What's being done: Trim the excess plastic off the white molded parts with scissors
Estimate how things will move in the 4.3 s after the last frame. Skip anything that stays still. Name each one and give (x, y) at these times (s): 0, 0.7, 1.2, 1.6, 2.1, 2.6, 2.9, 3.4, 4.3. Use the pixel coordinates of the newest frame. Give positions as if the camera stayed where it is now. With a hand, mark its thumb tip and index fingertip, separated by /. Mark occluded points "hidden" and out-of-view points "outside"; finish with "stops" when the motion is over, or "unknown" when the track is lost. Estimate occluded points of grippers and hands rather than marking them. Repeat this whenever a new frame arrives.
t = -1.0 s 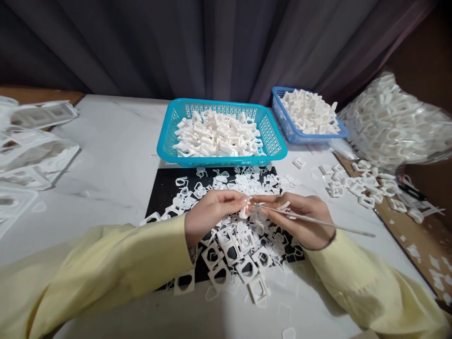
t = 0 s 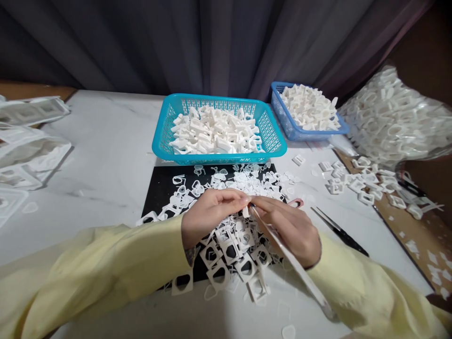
long blade tool wrapped in white tape: (292, 260) (310, 242) (301, 248) (285, 258) (274, 260) (310, 223) (313, 226) (302, 243) (288, 232)
right hand: (260, 218)/(254, 222) (263, 213)/(262, 217) (262, 216)/(257, 222) (258, 217)/(252, 221) (255, 218)/(249, 215) (272, 194)/(271, 199) (258, 212)/(266, 219) (258, 216)/(259, 221) (267, 203)/(262, 204)

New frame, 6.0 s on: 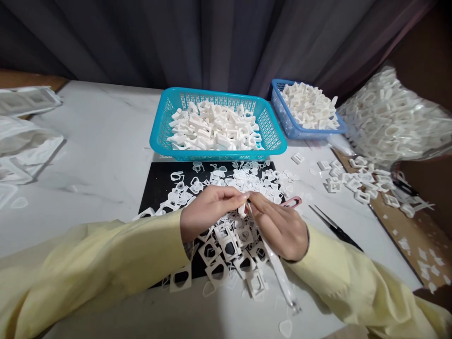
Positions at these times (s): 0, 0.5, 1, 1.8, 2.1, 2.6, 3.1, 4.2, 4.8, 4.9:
long blade tool wrapped in white tape: (273, 258) (343, 211) (307, 233) (316, 241) (302, 240) (301, 241) (298, 241) (298, 235) stops
thread snips with pink handle: (287, 204) (283, 206) (277, 207) (277, 213) (269, 211) (268, 211) stops
left hand: (251, 197)/(249, 212) (248, 199)/(246, 217) (248, 198)/(248, 219) (251, 205)/(253, 221) (248, 203)/(249, 221) (249, 202)/(249, 222) (249, 203)/(248, 221) (247, 203)/(245, 223) stops
right hand: (257, 218)/(249, 217) (315, 186)/(306, 165) (293, 218)/(279, 207) (282, 220)/(281, 204) (275, 218)/(273, 203) (276, 219)/(272, 204) (275, 220)/(270, 204) (274, 218)/(267, 203) (271, 217)/(267, 206) (271, 216)/(267, 207)

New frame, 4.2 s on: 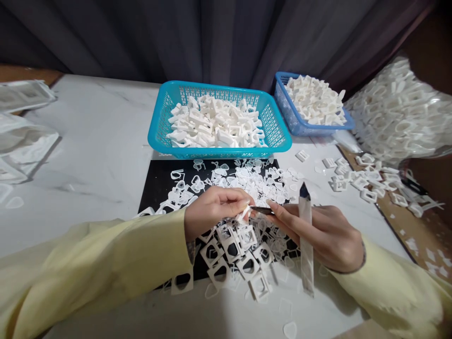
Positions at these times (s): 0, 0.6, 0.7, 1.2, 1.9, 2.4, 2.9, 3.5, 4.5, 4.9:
small white molded plastic part: (243, 215) (242, 216) (242, 216) (243, 217) (242, 221) (241, 222) (240, 223) (240, 223) (248, 210) (250, 206)
long blade tool wrapped in white tape: (306, 239) (308, 238) (309, 238) (319, 243) (318, 240) (317, 233) (316, 235) (314, 236) (314, 245) (308, 243)
left hand: (251, 204)/(249, 225) (251, 205)/(245, 226) (251, 205)/(246, 226) (251, 203)/(257, 216) (254, 208)/(250, 229) (253, 210)/(256, 227) (253, 210)/(245, 230) (254, 211)/(245, 231) (253, 199)/(255, 218) (254, 198)/(256, 214)
right hand: (280, 220)/(273, 204) (277, 219)/(273, 208) (277, 218)/(273, 209) (279, 220)/(275, 208) (277, 221)/(270, 209) (274, 221)/(269, 210) (273, 220)/(266, 211) (272, 222)/(263, 214) (283, 216)/(281, 204) (279, 217)/(281, 203)

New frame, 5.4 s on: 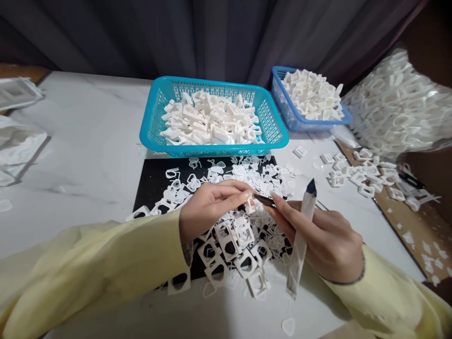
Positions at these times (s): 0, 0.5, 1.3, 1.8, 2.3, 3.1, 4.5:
long blade tool wrapped in white tape: (302, 237) (298, 236) (316, 238) (311, 239) (309, 240) (308, 238) (315, 238)
left hand: (250, 194)/(256, 210) (252, 198)/(256, 211) (251, 195)/(251, 215) (252, 197)/(251, 216) (251, 199)/(249, 218) (249, 199)/(250, 219) (248, 196)/(252, 213)

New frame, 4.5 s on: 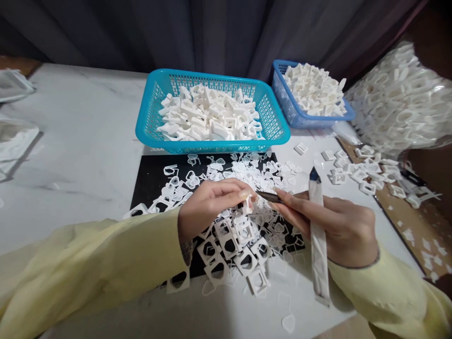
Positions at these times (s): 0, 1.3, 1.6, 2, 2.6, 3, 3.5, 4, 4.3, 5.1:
small white molded plastic part: (247, 203) (251, 199) (251, 200) (249, 197) (247, 203) (244, 205) (251, 192) (270, 228) (271, 225) (284, 238)
long blade tool wrapped in white tape: (318, 236) (292, 230) (291, 230) (309, 229) (304, 234) (306, 234) (342, 213) (346, 241) (354, 237) (363, 240)
thread snips with pink handle: (274, 198) (265, 198) (265, 197) (272, 194) (267, 201) (267, 202) (287, 180) (289, 217) (294, 211) (313, 213)
left hand: (248, 193)/(252, 211) (248, 187)/(259, 204) (248, 187)/(259, 202) (248, 188)/(254, 204) (249, 190)/(255, 204) (248, 192)/(257, 201) (253, 181)/(259, 194) (286, 222)/(282, 230) (287, 247)/(274, 242) (293, 245)/(282, 235)
right hand: (282, 206)/(278, 196) (273, 209)/(270, 193) (272, 209)/(269, 194) (277, 206)/(279, 192) (274, 211)/(274, 197) (275, 211)/(272, 199) (286, 189)/(283, 181) (281, 239)/(283, 219) (289, 238)/(283, 220) (296, 226)/(286, 235)

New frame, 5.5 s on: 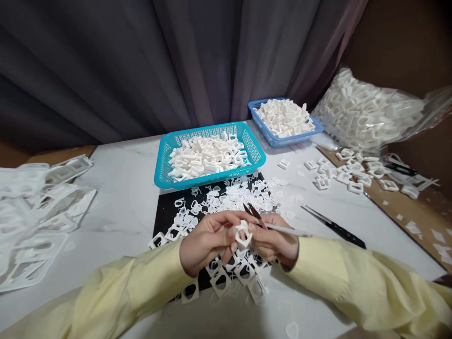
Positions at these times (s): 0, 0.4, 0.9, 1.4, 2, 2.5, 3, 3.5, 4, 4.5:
small white molded plastic part: (243, 235) (240, 226) (234, 228) (234, 230) (232, 226) (213, 224) (200, 222) (202, 223) (201, 223) (197, 222)
long blade tool wrapped in white tape: (282, 229) (280, 230) (293, 245) (302, 255) (285, 215) (319, 209) (273, 191) (262, 193) (272, 221) (264, 209)
thread snips with pink handle: (258, 218) (258, 213) (255, 213) (258, 232) (264, 198) (253, 217) (253, 217) (253, 217) hidden hidden
left hand: (242, 230)/(242, 232) (240, 219)/(235, 224) (236, 224)/(230, 225) (232, 224)/(233, 230) (230, 221)/(228, 227) (213, 217)/(209, 230) (201, 211)/(193, 228) (202, 211)/(195, 227) (201, 212)/(189, 232) (199, 213)/(189, 233)
right hand: (246, 225)/(251, 235) (243, 224)/(256, 228) (252, 220)/(254, 219) (261, 242)/(257, 227) (258, 203)/(263, 200) (263, 190)/(248, 188) (212, 214)/(224, 218) (206, 206)/(231, 216) (208, 212)/(225, 227) (221, 189)/(221, 196)

